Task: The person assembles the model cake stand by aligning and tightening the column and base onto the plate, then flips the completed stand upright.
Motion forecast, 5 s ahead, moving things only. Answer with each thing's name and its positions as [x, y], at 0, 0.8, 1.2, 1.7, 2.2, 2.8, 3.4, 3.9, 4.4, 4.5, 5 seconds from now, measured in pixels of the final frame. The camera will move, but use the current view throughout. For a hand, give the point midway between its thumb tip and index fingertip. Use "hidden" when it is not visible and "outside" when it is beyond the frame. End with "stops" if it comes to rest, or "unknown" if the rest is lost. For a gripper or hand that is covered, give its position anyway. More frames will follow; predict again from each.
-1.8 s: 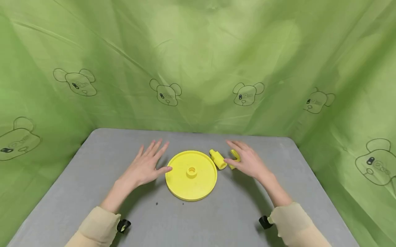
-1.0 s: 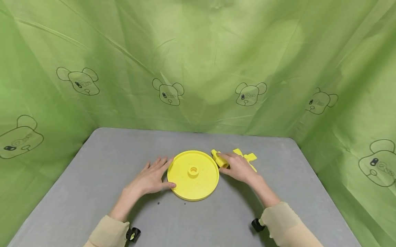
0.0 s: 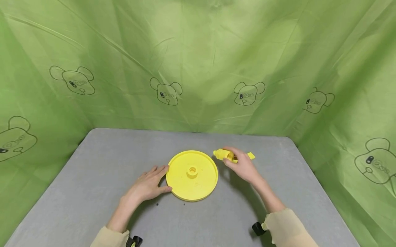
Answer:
yellow threaded column: [223, 155] [209, 152] [200, 157] [195, 162] [192, 165] stops
right hand: [223, 155] [211, 149] [200, 154] [192, 155] [188, 159] stops

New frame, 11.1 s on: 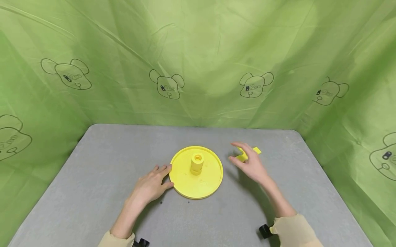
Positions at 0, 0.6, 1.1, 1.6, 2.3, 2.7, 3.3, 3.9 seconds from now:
yellow cross-shaped base: [248, 154] [248, 154] [248, 156] [248, 156] [250, 150] [249, 145] [229, 143] [202, 152]
right hand: [230, 152] [251, 155] [253, 160] [253, 161] [252, 146] [251, 137] [225, 135] [192, 151]

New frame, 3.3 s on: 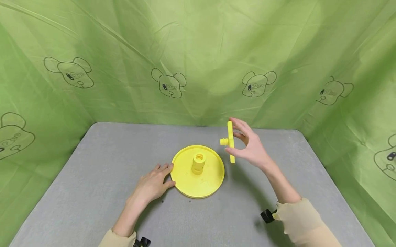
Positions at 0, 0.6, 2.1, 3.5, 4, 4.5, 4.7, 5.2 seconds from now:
yellow cross-shaped base: [231, 142] [204, 151] [198, 154] stops
right hand: [227, 134] [194, 150] [185, 160] [210, 160] [214, 148] [207, 143] [209, 146] [213, 159]

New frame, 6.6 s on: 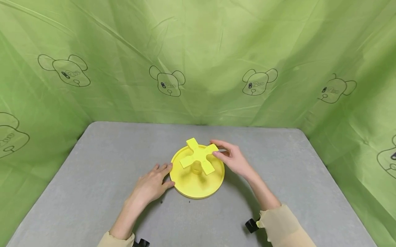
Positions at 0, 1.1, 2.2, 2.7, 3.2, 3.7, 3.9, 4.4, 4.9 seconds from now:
right hand: [211, 149] [210, 169] [212, 151] [211, 166] [212, 161] [210, 146] [212, 151] [213, 162] [213, 162]

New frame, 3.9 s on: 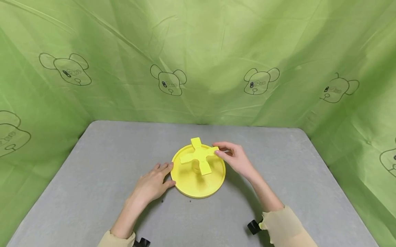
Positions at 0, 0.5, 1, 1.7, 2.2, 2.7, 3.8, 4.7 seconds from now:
right hand: [213, 150] [214, 161] [214, 162] [221, 164] [221, 167] [219, 169] [222, 166] [229, 163]

